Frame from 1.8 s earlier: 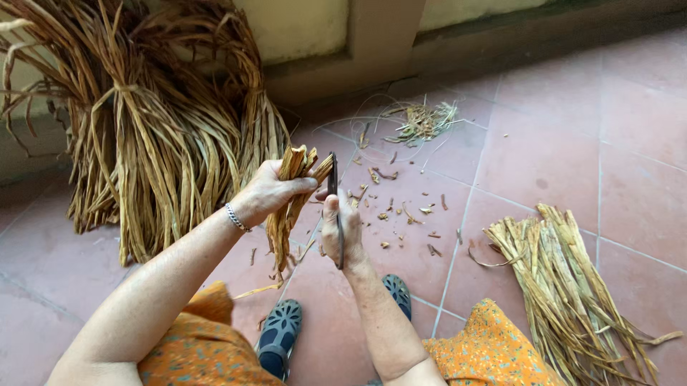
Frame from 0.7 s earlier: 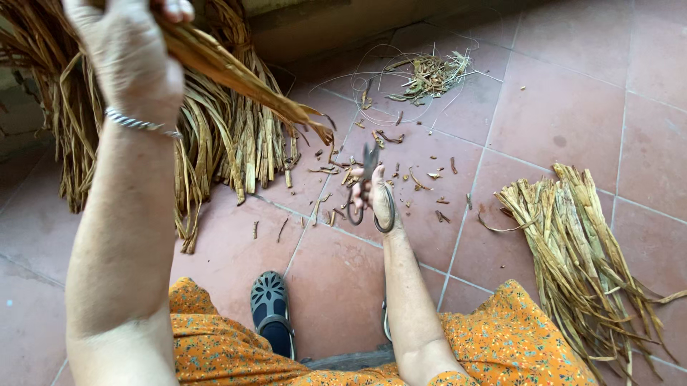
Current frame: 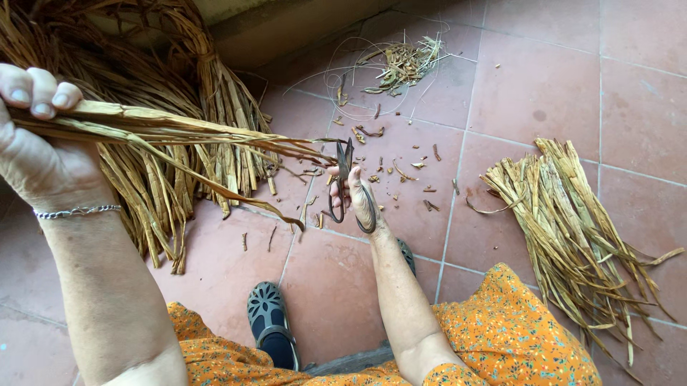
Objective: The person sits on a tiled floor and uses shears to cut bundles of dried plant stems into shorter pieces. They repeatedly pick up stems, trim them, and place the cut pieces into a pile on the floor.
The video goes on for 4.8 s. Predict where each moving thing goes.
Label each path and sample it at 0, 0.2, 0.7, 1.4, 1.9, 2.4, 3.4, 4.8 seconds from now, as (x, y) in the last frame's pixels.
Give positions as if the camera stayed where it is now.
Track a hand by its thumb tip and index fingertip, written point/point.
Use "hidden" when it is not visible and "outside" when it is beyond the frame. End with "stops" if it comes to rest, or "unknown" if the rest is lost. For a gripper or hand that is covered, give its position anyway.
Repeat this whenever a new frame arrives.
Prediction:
dark metal shears: (346, 178) (344, 177) (355, 174) (330, 182) (347, 174) (356, 176) (356, 177) (335, 181)
handful of dried plant stems: (145, 127) (154, 130) (147, 124) (160, 130) (148, 132) (161, 143) (161, 150) (256, 177)
left hand: outside/(12, 83) outside/(20, 90) outside/(18, 120) outside/(17, 108) outside/(20, 135) (3, 110)/(28, 133) (7, 117)/(25, 118) (295, 155)/(293, 147)
right hand: (358, 169)/(330, 172) (357, 169)/(331, 173) (359, 177)/(337, 175) (334, 172)/(313, 183) (359, 165)/(332, 167) (355, 167)/(344, 178) (358, 170)/(343, 181) (329, 180)/(325, 171)

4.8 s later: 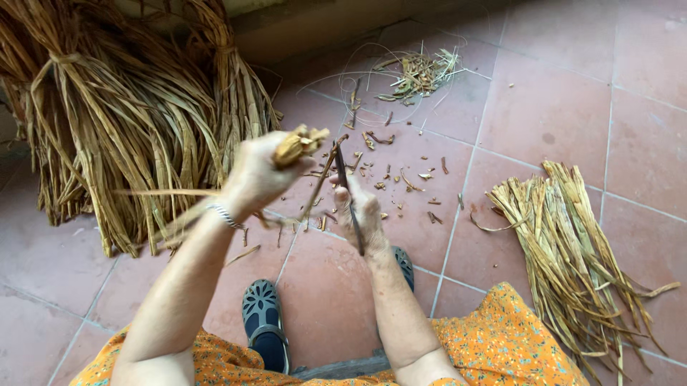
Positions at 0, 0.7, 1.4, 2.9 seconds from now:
dark metal shears: (346, 188) (343, 185) (340, 191) (329, 214)
handful of dried plant stems: (268, 177) (295, 195) (287, 190) (196, 138)
left hand: (309, 159)/(308, 150) (320, 164)/(321, 162) (313, 161)/(310, 156) (158, 87)/(161, 90)
right hand: (340, 187)/(336, 177) (347, 186)/(325, 180) (337, 187)/(328, 193) (340, 193)/(316, 214)

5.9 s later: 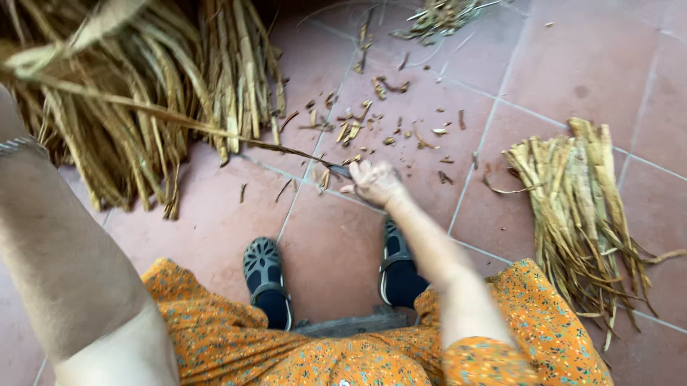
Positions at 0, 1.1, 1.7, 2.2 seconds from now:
dark metal shears: (350, 175) (422, 183) (398, 187) (387, 196)
handful of dried plant stems: (97, 80) (315, 175) (337, 192) (333, 196)
left hand: (52, 9)/outside (343, 147)/(341, 146) (364, 168)/(363, 168) (357, 167)/(354, 171)
right hand: (340, 189)/(357, 167) (406, 193)/(401, 177) (394, 181)/(391, 189) (382, 193)/(380, 199)

